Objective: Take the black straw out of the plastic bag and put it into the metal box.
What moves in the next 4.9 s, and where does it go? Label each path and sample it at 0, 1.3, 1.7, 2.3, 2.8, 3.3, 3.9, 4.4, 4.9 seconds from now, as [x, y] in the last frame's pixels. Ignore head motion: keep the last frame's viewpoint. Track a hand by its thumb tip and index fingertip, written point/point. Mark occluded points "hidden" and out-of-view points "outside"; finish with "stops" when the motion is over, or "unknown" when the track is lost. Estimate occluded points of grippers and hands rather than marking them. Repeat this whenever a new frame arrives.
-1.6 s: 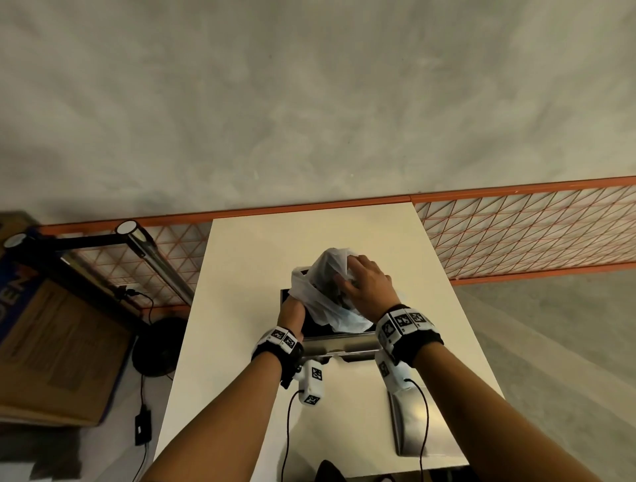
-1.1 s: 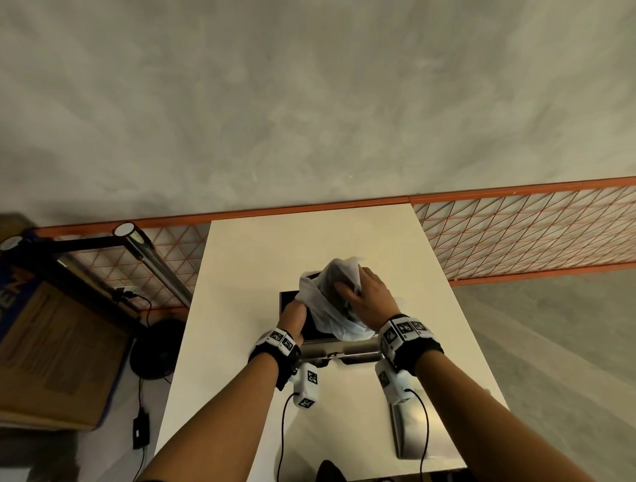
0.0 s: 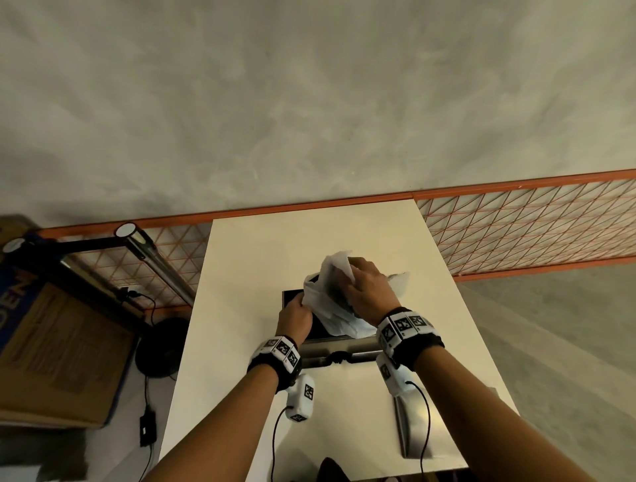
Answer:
translucent white plastic bag: [333, 296] [330, 296] [334, 287] [346, 282] [349, 279] [340, 286] [355, 279] [363, 263] [362, 267]
bundle of black straws: [328, 311] [323, 306] [323, 309] [328, 303] [330, 306] [333, 312] [342, 309] [348, 307] [348, 305]
left hand: [308, 302]/[314, 300] [343, 324]/[331, 290] [334, 322]/[322, 289] [335, 307]/[328, 298] [345, 323]/[323, 292] [340, 321]/[324, 288] [341, 327]/[330, 300] [349, 317]/[324, 295] [355, 322]/[329, 292]
right hand: [343, 277]/[341, 269] [338, 282]/[340, 276] [343, 259]/[349, 283] [347, 263]/[350, 276] [356, 259]/[356, 270] [343, 279]/[342, 278] [349, 285]/[357, 282] [378, 250]/[373, 264] [375, 261]/[370, 262]

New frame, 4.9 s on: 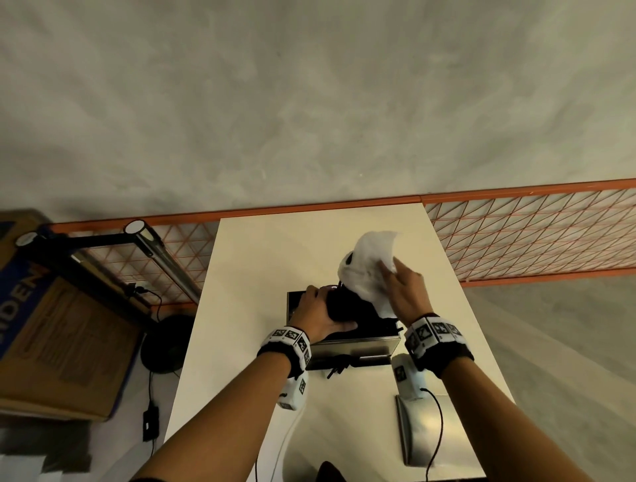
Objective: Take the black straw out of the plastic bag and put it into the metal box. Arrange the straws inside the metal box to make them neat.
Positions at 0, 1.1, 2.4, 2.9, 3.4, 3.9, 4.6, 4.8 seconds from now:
translucent white plastic bag: [369, 270] [377, 245] [191, 429] [186, 435] [197, 441] [233, 401] stops
left hand: [359, 326]/[334, 294] [346, 327]/[326, 283] [182, 421]/[222, 415] [179, 433]/[204, 394] [196, 430]/[211, 418] [280, 358]/[281, 327] [359, 346]/[334, 287] [357, 341]/[334, 287]
right hand: [381, 265]/[377, 266] [407, 213]/[390, 228] [266, 404]/[273, 388] [258, 424]/[272, 415] [271, 430]/[268, 416] [284, 374]/[280, 374] [369, 310]/[379, 296] [354, 309]/[373, 294]

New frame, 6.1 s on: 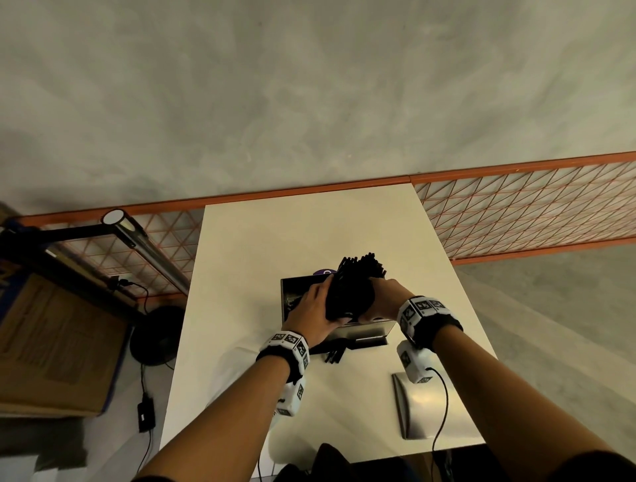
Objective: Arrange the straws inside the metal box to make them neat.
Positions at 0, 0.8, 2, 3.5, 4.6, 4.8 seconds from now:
left hand: [348, 319]/[331, 274] [351, 316]/[327, 273] [332, 312]/[328, 270] [353, 318]/[331, 273] [343, 306]/[322, 269] [341, 303]/[324, 273]
right hand: [360, 318]/[361, 292] [366, 306]/[361, 284] [365, 284]/[367, 279] [374, 263]/[374, 254] [367, 303]/[361, 294] [366, 292]/[366, 286]

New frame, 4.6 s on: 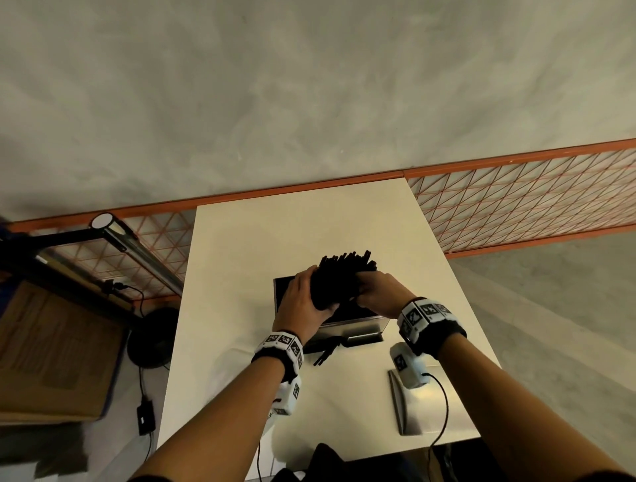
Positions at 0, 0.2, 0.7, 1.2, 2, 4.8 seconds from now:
right hand: [360, 301]/[354, 292] [359, 290]/[360, 284] [364, 300]/[367, 301] [353, 304]/[356, 309] [356, 322]/[347, 301] [347, 329]/[350, 308]

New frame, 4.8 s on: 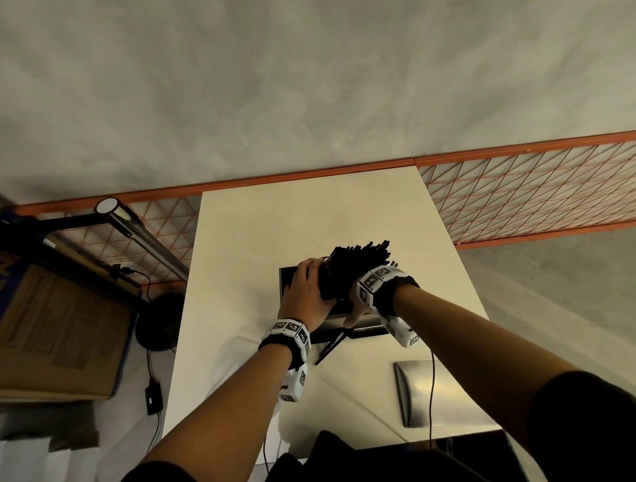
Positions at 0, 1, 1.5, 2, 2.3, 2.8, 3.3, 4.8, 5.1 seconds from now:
bundle of black straws: [351, 269] [352, 270] [353, 271] [351, 273] [354, 275] [358, 273] [358, 277] [363, 279] [363, 279]
left hand: [335, 298]/[322, 263] [332, 296]/[321, 262] [332, 297]/[322, 262] [334, 299]/[324, 260] [341, 306]/[330, 261] [362, 315]/[334, 260] [347, 302]/[336, 260] [350, 304]/[336, 266] [348, 302]/[335, 266]
right hand: [354, 321]/[357, 300] [371, 295]/[357, 277] unknown

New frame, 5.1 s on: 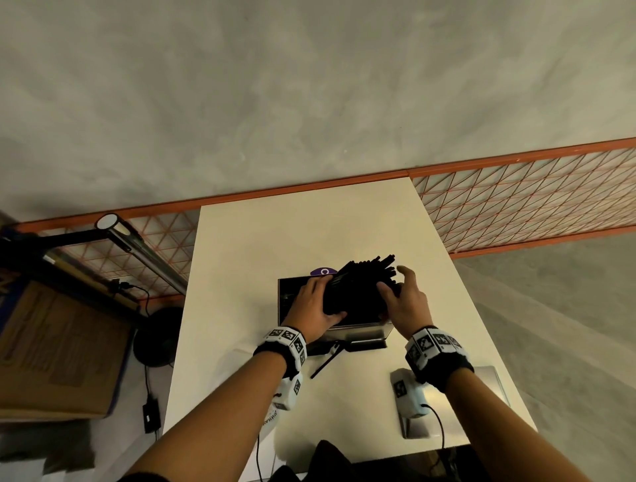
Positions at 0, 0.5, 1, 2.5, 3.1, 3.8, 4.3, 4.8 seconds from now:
bundle of black straws: [358, 289] [354, 290] [353, 292] [349, 293] [358, 295] [343, 296] stops
left hand: [345, 312]/[331, 277] [348, 312]/[329, 273] [341, 315]/[330, 280] [352, 321]/[327, 267] [350, 313]/[349, 272] [334, 321]/[325, 276] stops
right hand: [382, 282]/[396, 270] [381, 274]/[379, 288] [377, 273]/[380, 280] [362, 261]/[360, 267] [373, 271]/[377, 262] [351, 294]/[360, 277] [366, 323]/[361, 274] [365, 324]/[356, 277]

